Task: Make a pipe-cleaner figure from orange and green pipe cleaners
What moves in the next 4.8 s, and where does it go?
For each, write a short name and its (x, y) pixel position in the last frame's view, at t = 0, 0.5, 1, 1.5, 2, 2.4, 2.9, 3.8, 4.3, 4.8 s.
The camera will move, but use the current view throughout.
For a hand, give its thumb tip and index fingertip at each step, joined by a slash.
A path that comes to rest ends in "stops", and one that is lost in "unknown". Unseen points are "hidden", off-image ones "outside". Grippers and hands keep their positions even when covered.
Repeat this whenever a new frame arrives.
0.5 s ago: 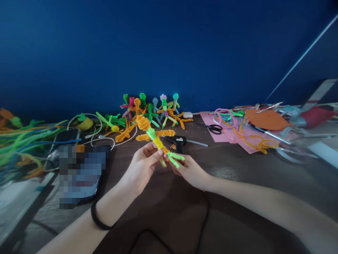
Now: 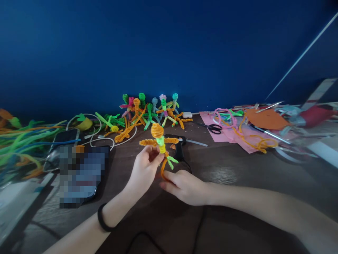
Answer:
orange, yellow and green pipe-cleaner figure: (162, 147) (160, 146) (157, 143) (161, 148) (157, 144) (157, 144) (163, 149) (156, 142) (153, 146) (149, 147)
orange pipe cleaner: (163, 171) (175, 149) (164, 172) (171, 164) (182, 171) (162, 168) (180, 186) (183, 168) (183, 166) (164, 165)
left hand: (165, 154)/(163, 154) (164, 153)/(162, 152) (164, 151)/(162, 149) (163, 154)/(161, 153) (165, 153)/(162, 151) (163, 151)/(158, 151) (159, 152)/(158, 153) (163, 150)/(157, 147) (167, 155)/(164, 151) (161, 152)/(160, 151)
right hand: (160, 185)/(168, 188) (176, 147)/(174, 159) (163, 169)/(166, 184) (169, 161)/(169, 175) (167, 156)/(170, 165) (159, 173)/(170, 191) (162, 170)/(165, 187) (170, 152)/(174, 162) (172, 150)/(174, 159) (165, 163)/(162, 179)

